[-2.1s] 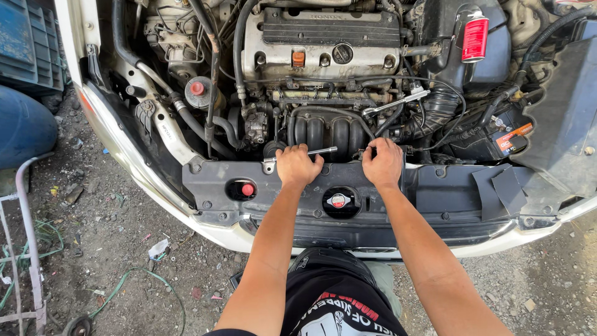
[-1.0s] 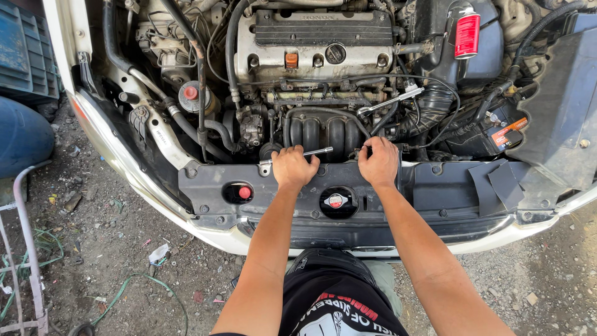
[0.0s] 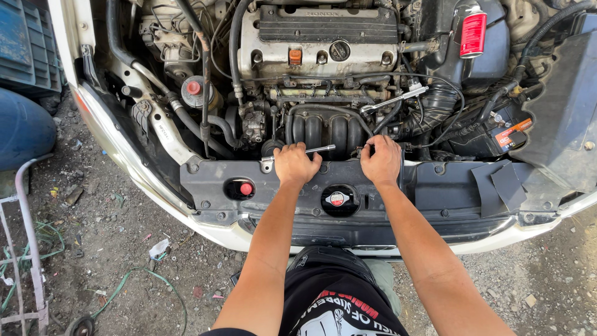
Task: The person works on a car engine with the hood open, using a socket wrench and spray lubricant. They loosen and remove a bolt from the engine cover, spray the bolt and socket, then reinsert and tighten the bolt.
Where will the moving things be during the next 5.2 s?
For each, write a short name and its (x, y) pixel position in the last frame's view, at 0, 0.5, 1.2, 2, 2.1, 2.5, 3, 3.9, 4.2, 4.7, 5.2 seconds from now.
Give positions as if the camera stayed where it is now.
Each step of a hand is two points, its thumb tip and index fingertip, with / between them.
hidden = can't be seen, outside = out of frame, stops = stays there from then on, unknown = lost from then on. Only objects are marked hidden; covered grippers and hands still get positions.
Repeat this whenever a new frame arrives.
ground wire with metal ring terminal: hidden hidden hidden hidden hidden hidden hidden (323, 80) (327, 82) (349, 67) (349, 67)
left hand: (316, 154)/(301, 154) (316, 154)/(301, 155) (316, 154)/(301, 155) (322, 151)/(308, 150) (322, 151)/(308, 150) (322, 154)/(308, 151) (322, 153)/(308, 151) (317, 149)/(304, 149) (317, 147)/(304, 149) (323, 146)/(310, 148) (326, 145)/(313, 147)
right hand: (367, 146)/(370, 145) (366, 146)/(370, 145) (366, 146)/(370, 144) (371, 129)/(372, 126) (380, 109)/(381, 102) (367, 100)/(364, 97) (355, 89)/(352, 85) (323, 86)/(335, 69) (323, 85)/(327, 78) (351, 98)/(349, 94) (430, 109)/(431, 96)

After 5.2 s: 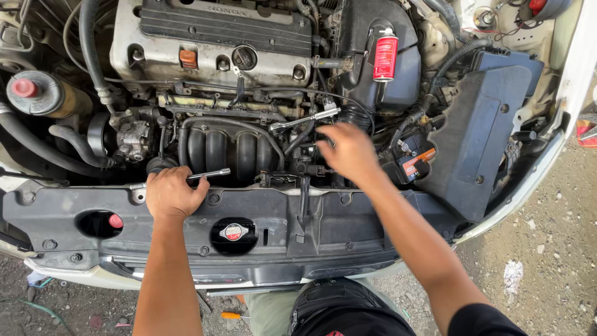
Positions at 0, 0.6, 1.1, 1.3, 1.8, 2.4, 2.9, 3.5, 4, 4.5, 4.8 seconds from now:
chrome socket extension bar: (181, 179) (179, 182) (172, 189) (171, 190) (184, 186) (182, 186) (174, 187) (197, 90) (217, 86) (219, 87) (225, 87)
small dark sandpaper piece: (317, 171) (317, 171) (317, 171) (317, 171) (317, 171) (326, 173) (293, 171) (303, 170) (282, 70) (264, 79) (264, 80)
ground wire with metal ring terminal: (239, 79) (239, 79) (239, 79) (239, 79) (239, 79) (239, 79) (239, 79) (224, 79) (232, 75) (239, 84) (243, 83)
left hand: (204, 179)/(189, 179) (203, 182)/(187, 183) (196, 189)/(181, 188) (195, 189)/(179, 187) (207, 185)/(191, 184) (207, 186)/(189, 188) (201, 193)/(179, 188) (213, 70)/(207, 78) (229, 72)/(231, 76) (237, 84)/(238, 85) (241, 87)/(240, 90)
right hand: (321, 145)/(322, 131) (425, 159)/(426, 158) (428, 161)/(432, 161) (418, 152)/(427, 158) (343, 195)/(350, 189) (329, 188)/(337, 174) (297, 189)/(298, 180) (284, 181)/(291, 168) (258, 72)/(263, 65) (248, 75)/(247, 68) (246, 77)/(245, 74)

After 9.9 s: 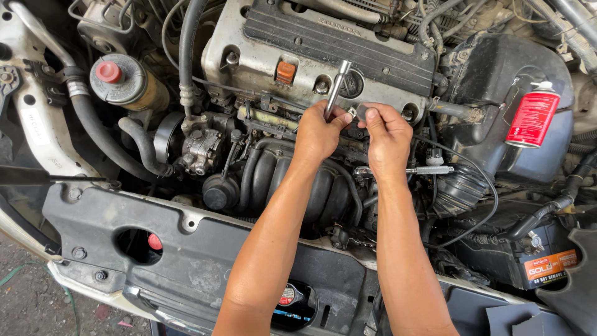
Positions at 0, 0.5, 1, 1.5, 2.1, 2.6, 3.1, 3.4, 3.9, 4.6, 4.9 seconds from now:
chrome socket extension bar: (329, 109) (326, 106) (332, 108) (329, 106) (334, 120) (334, 126) (335, 125) (336, 122) stops
small dark sandpaper piece: (363, 111) (375, 106) (365, 117) (365, 108) (365, 116) (365, 120) (365, 123) (366, 117) stops
ground wire with metal ring terminal: (351, 113) (344, 106) (350, 111) (351, 111) (355, 124) (357, 125) (358, 127) (359, 123) stops
left hand: (350, 116)/(343, 119) (348, 113)/(336, 111) (345, 112)/(344, 113) (349, 117)/(344, 116) (357, 127)/(351, 127) (357, 128)/(356, 123) (358, 128)/(356, 127) (360, 124)/(358, 122) stops
right hand: (370, 108)/(363, 103) (386, 103)/(379, 99) (372, 109)/(371, 103) (365, 111)/(376, 90) (366, 115)/(365, 111) (369, 121)/(369, 118) (369, 120)/(370, 120) (370, 117)/(372, 116) (372, 114)/(375, 116) stops

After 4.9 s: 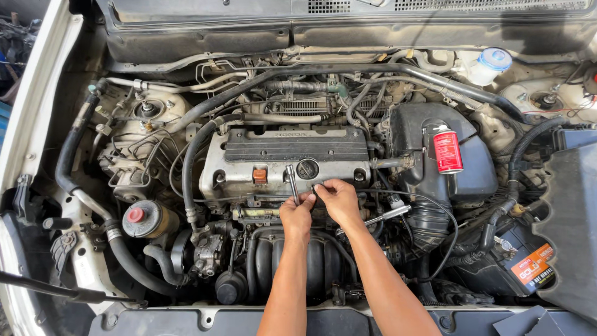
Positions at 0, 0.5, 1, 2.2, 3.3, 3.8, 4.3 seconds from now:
left hand: (314, 194)/(312, 194) (312, 195)/(312, 195) (312, 194)/(311, 194) (307, 205)/(304, 207) (308, 205)/(308, 207) stops

